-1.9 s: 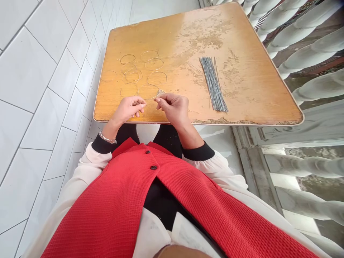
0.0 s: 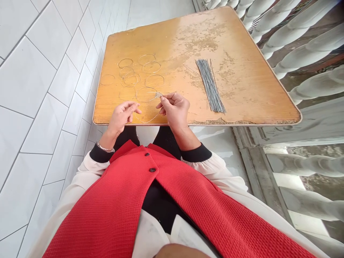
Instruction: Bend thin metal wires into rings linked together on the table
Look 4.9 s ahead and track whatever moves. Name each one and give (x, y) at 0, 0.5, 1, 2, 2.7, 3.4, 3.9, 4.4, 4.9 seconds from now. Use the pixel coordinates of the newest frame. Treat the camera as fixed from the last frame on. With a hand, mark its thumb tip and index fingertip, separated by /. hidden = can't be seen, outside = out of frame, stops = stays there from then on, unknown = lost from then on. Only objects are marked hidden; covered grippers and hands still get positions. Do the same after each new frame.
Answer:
thin wire bent into a ring: (147, 111) (147, 110) (151, 102) (145, 105) (146, 103) (143, 104) (143, 104) stops
left hand: (138, 102)/(139, 108) (141, 105)/(147, 105) (140, 99)/(140, 100) (137, 99)/(134, 100) (136, 91)/(138, 99) (135, 90)/(138, 99) (138, 94)/(141, 100) (138, 91)/(142, 92) (139, 90)/(141, 94)
right hand: (158, 94)/(161, 100) (153, 101)/(149, 102) (165, 90)/(163, 83) (153, 99)/(152, 107) (151, 96)/(156, 108) (150, 100)/(149, 102) (146, 105)/(145, 107) (144, 107)/(145, 110) (143, 110)/(145, 109)

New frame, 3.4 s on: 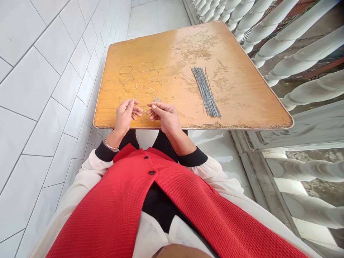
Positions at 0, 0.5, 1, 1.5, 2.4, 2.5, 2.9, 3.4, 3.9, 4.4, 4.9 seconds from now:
left hand: (134, 95)/(138, 104) (138, 99)/(140, 105) (137, 96)/(141, 97) (138, 96)/(140, 99) (137, 96)/(141, 106) (136, 93)/(141, 107) (136, 92)/(138, 110) (129, 89)/(137, 103) (133, 105)/(136, 107) (134, 100)/(134, 104) (133, 98)/(133, 105)
right hand: (149, 105)/(148, 106) (145, 109)/(144, 112) (143, 111)/(145, 114) (142, 114)/(144, 113) (152, 96)/(149, 100) (152, 97)/(150, 100) (149, 97)/(148, 102) (149, 101)/(148, 107) (150, 102)/(151, 107) (151, 104)/(155, 100) (147, 104)/(150, 108)

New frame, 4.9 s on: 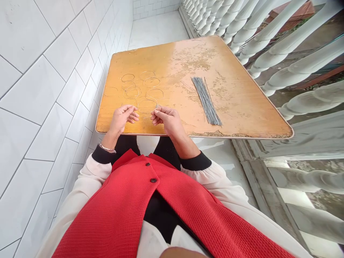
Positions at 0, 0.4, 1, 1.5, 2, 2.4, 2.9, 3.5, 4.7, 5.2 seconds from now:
thin wire bent into a ring: (146, 110) (146, 111) (145, 113) (148, 111) (147, 114) (147, 114) (145, 113) (142, 114) (147, 120) (144, 123)
left hand: (135, 104)/(136, 110) (139, 106)/(141, 111) (142, 110)/(144, 113) (147, 109)/(149, 107) (146, 108)/(147, 111) (148, 109)/(142, 116) (139, 110)/(140, 112) (134, 107)/(134, 112) (145, 120)/(146, 123) (136, 128)/(138, 125)
right hand: (149, 110)/(152, 115) (148, 112)/(150, 115) (145, 113)/(147, 117) (150, 118)/(146, 119) (150, 114)/(147, 115) (149, 112)/(147, 117) (151, 112)/(151, 111) (148, 117)/(147, 112) (146, 121)/(147, 120) (151, 125)/(147, 126)

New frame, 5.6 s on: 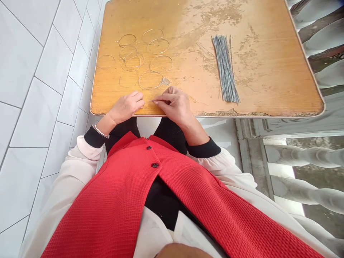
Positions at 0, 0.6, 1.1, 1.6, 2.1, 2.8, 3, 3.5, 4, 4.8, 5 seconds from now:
thin wire bent into a ring: (148, 100) (147, 100) (147, 97) (145, 100) (147, 98) (142, 100) (137, 97) (140, 97) (140, 93) (135, 89) (135, 89)
left hand: (143, 105)/(140, 108) (144, 106)/(139, 110) (140, 107)/(139, 101) (139, 104)/(139, 107) (136, 98)/(138, 96) (136, 106)/(134, 108) (132, 104)/(129, 107) (128, 100)/(128, 101) (147, 114)/(145, 95) (109, 89)/(114, 83) (112, 90)/(116, 84)
right hand: (155, 101)/(152, 102) (151, 105)/(148, 108) (158, 103)/(153, 102) (153, 106)/(145, 111) (163, 100)/(158, 101) (149, 107)/(144, 112) (144, 104)/(140, 109) (155, 96)/(147, 98) (148, 106)/(149, 93) (238, 89)/(250, 80) (236, 93)/(240, 85)

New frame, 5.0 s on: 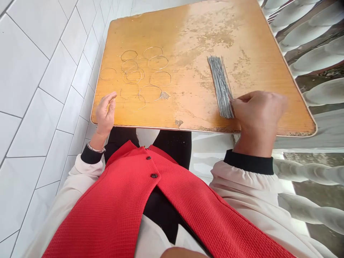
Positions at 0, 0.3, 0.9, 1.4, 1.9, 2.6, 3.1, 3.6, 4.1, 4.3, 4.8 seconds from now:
thin wire bent into a ring: (134, 102) (134, 102) (134, 102) (134, 102) (134, 102) (140, 104) (139, 106) (139, 104) (136, 110) stops
straight thin metal wire: (227, 85) (233, 77) (222, 78) (206, 91) stops
left hand: (114, 101)/(117, 95) (116, 103)/(119, 98) (130, 109)/(131, 104) (130, 103)/(131, 99) (139, 91)/(145, 89) (148, 95)/(146, 97) (148, 96)/(146, 97) (147, 94)/(147, 96) (145, 105)/(147, 104) (144, 97)/(147, 94) (134, 127)/(136, 118)
right hand: (232, 108)/(236, 101) (245, 108)/(246, 99) (245, 106)/(241, 97) (184, 104)/(179, 101) (144, 103)/(141, 104) (154, 93)/(150, 95) (144, 103)/(145, 103) (147, 98)/(146, 104) (141, 109)/(148, 116) (147, 108)/(150, 113) (145, 117)/(141, 111)

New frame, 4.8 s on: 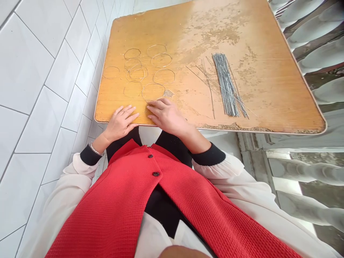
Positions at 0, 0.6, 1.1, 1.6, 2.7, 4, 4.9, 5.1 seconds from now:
thin wire bent into a ring: (138, 108) (127, 106) hidden hidden (123, 110) (127, 108) (132, 88) (131, 87)
left hand: (137, 126)/(139, 117) (123, 112)/(124, 106) (135, 113)/(139, 110) (140, 116)/(140, 101) (142, 76)/(138, 64) (133, 107)/(135, 92) (135, 78)/(137, 69) (136, 77)/(136, 68)
right hand: (148, 115)/(144, 109) (130, 116)/(130, 107) (229, 86)/(243, 79) (187, 95)/(191, 77) (147, 81)/(147, 68) (149, 98)/(145, 86) (151, 85)/(147, 75) (152, 86)/(150, 75)

